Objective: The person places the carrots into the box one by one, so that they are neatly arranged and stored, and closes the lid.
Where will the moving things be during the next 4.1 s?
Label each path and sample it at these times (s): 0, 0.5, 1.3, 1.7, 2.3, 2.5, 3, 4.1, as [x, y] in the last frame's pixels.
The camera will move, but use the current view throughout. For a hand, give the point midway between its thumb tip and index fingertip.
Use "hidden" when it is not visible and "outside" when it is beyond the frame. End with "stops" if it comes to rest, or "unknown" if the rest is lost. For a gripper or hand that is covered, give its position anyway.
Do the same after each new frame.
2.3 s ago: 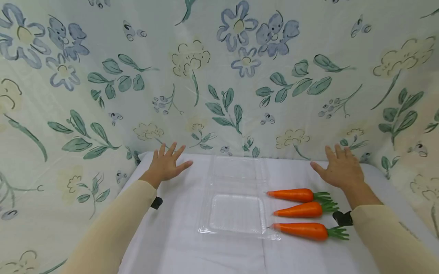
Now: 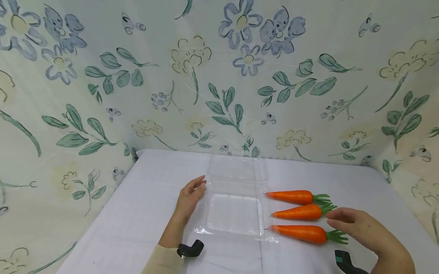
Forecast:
orange carrot with green top: [305, 233] [304, 233] [302, 233] [314, 224] [285, 196] [273, 196] [254, 203] [239, 222]

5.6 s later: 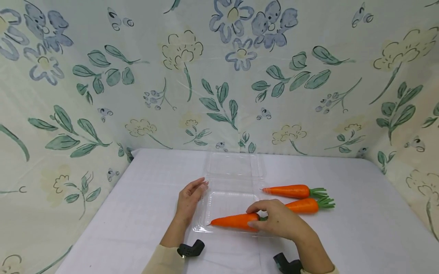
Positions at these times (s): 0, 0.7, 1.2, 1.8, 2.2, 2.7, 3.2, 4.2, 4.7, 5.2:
orange carrot with green top: [302, 206] [302, 206] [302, 206] [302, 206] [302, 206] [302, 206] [300, 206] [302, 199] [286, 189] [258, 193]
right hand: [249, 223] [249, 218] [249, 223] [248, 220] [259, 208] [314, 194] [318, 200] [315, 202] [300, 194] [272, 196]

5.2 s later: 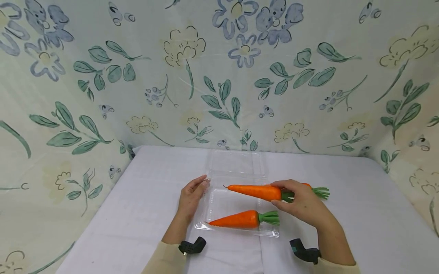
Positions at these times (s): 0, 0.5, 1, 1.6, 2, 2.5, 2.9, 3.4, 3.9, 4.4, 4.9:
orange carrot with green top: [261, 192] [246, 194] [238, 201] [237, 208] stops
orange carrot with green top: [307, 187] [307, 187] [307, 187] [307, 187] [307, 187] [307, 187] [307, 187] [293, 189] [295, 187] [304, 176] [278, 173]
right hand: [275, 195] [260, 196] [253, 201] [251, 205] [251, 205] [256, 194] [285, 177] [305, 186] [307, 191] [317, 180] [291, 174]

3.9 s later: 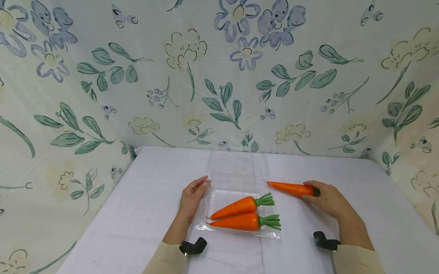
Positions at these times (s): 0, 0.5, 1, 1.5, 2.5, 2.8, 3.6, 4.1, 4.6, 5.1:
orange carrot with green top: [296, 189] [305, 178] [278, 174] [246, 182] [238, 191] stops
right hand: [308, 192] [318, 181] [292, 176] [260, 182] [251, 191] [249, 191] [278, 173] [273, 181] stops

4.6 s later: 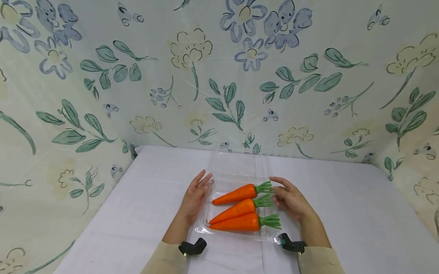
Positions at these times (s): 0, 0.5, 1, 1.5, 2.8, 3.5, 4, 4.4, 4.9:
clear plastic clamshell box: [238, 199] [239, 194] [244, 184] [244, 189] [242, 182] [241, 177] stops
orange carrot with green top: [241, 223] [242, 221] [243, 207] [243, 206] [242, 195] [241, 188] [241, 187] stops
orange carrot with green top: [239, 209] [239, 208] [241, 195] [241, 194] [241, 185] [241, 180] stops
orange carrot with green top: [239, 194] [240, 192] [242, 182] [241, 181] [239, 173] [239, 169] stops
left hand: [210, 179] [211, 177] [214, 165] [215, 168] [211, 181] stops
right hand: [276, 184] [276, 182] [278, 173] [283, 170] [280, 185] [280, 181] [280, 177] [279, 177] [278, 182]

